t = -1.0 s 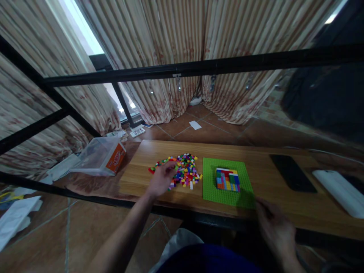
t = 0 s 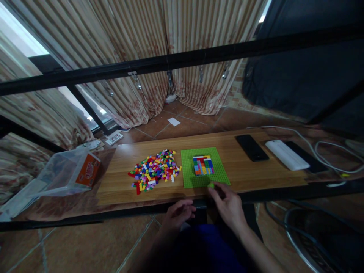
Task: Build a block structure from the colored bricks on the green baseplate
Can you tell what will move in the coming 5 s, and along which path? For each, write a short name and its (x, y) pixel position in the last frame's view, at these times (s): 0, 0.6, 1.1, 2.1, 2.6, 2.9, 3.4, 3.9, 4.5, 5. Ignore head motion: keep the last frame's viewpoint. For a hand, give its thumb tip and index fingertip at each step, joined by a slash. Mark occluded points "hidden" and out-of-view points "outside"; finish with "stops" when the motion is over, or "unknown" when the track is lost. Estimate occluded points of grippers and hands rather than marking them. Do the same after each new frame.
small lime green brick: (211, 186) (211, 169) stops
left hand: (192, 209)/(193, 203) (186, 217)/(186, 213) (188, 217)/(188, 213) unknown
right hand: (210, 189)/(210, 185) (209, 169)/(214, 169) (210, 168)/(214, 172) (216, 163)/(215, 172) (212, 165)/(214, 169) (211, 166)/(214, 170) (218, 170)/(218, 173) stops

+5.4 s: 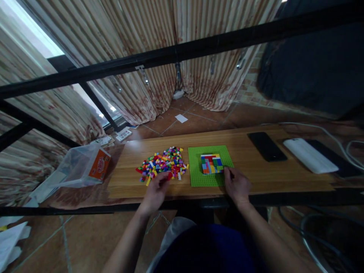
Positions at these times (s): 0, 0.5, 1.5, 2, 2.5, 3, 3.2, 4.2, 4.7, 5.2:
long red brick: (168, 176) (222, 175) (217, 171) stops
left hand: (169, 181)/(172, 178) (218, 177)/(224, 179) (212, 172)/(214, 172) (212, 172)/(214, 173) (214, 172)/(213, 175) (207, 180)/(213, 171) (192, 191)/(196, 182) (163, 179)/(162, 175) (168, 175)/(166, 169) (166, 170)/(169, 165)
right hand: (226, 169)/(225, 171) (227, 178)/(221, 172) (221, 169)/(223, 170) (221, 167)/(223, 169) (220, 168)/(222, 168) (227, 164)/(227, 169) (237, 162)/(236, 166) (247, 167)/(246, 166) (247, 167)/(247, 165) unknown

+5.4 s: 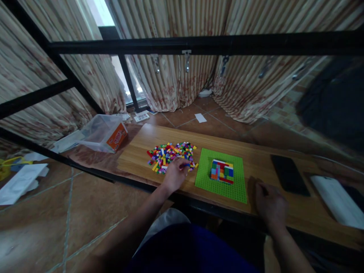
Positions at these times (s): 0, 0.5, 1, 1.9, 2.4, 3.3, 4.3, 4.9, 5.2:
small orange brick: hidden hidden hidden (185, 158) (216, 169) (217, 169) (216, 172) (219, 173) (219, 174)
left hand: (187, 166)/(191, 164) (181, 165)/(185, 162) (182, 163)/(183, 161) (188, 161)/(190, 162) (217, 172)/(223, 171) (224, 172)/(226, 171) (220, 174)/(223, 174) (223, 174)/(226, 176) (224, 175)/(227, 178)

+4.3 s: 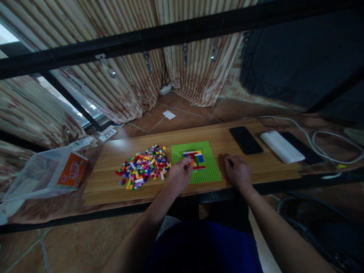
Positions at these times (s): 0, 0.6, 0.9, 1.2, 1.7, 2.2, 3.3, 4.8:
left hand: (191, 166)/(193, 165) (194, 165)/(197, 165) (195, 166)/(199, 167) (195, 166)/(199, 167) (193, 166)/(197, 164) (196, 172)/(200, 167) (191, 174)/(198, 163) (138, 190)/(128, 182)

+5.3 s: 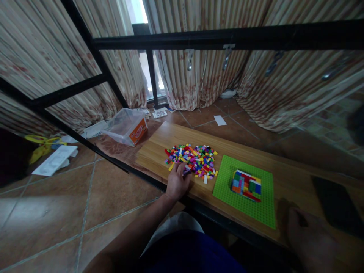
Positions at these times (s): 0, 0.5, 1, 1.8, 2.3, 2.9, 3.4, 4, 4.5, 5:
small purple brick: (187, 172) (190, 165) hidden hidden hidden hidden hidden hidden hidden hidden
small red brick: hidden hidden hidden hidden (190, 162) (201, 161) (210, 161) (247, 180) (248, 183) (250, 183)
left hand: (189, 174)/(187, 164) (192, 168)/(192, 163) (190, 160)/(192, 160) (193, 157)/(189, 158) (197, 164)/(197, 161) (201, 158)/(201, 158) (211, 163)/(214, 163) (248, 185)/(249, 189) (250, 186)/(252, 191) (251, 187)/(254, 192)

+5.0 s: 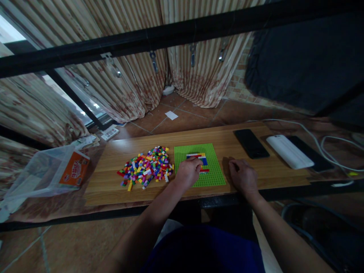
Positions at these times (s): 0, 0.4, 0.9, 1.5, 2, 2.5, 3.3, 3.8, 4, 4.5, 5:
green baseplate with block structure: (197, 164) (197, 164) (197, 164) (197, 164) (197, 164) (196, 166) (205, 160) (192, 164) (186, 166) stops
left hand: (199, 166)/(203, 168) (197, 166)/(203, 167) (197, 165)/(202, 165) (197, 165)/(201, 165) (136, 180)/(139, 178) (114, 181)/(113, 176) (117, 171)/(122, 165) (118, 170)/(123, 165) stops
right hand: (231, 162)/(229, 163) (231, 162)/(229, 163) (230, 162)/(229, 163) (230, 163)/(229, 163) (225, 161)/(226, 161) (196, 165)/(206, 153) (209, 154)/(202, 147) (198, 157)/(189, 152) (183, 156)/(177, 152) (148, 176)/(148, 170) (150, 167)/(151, 167)

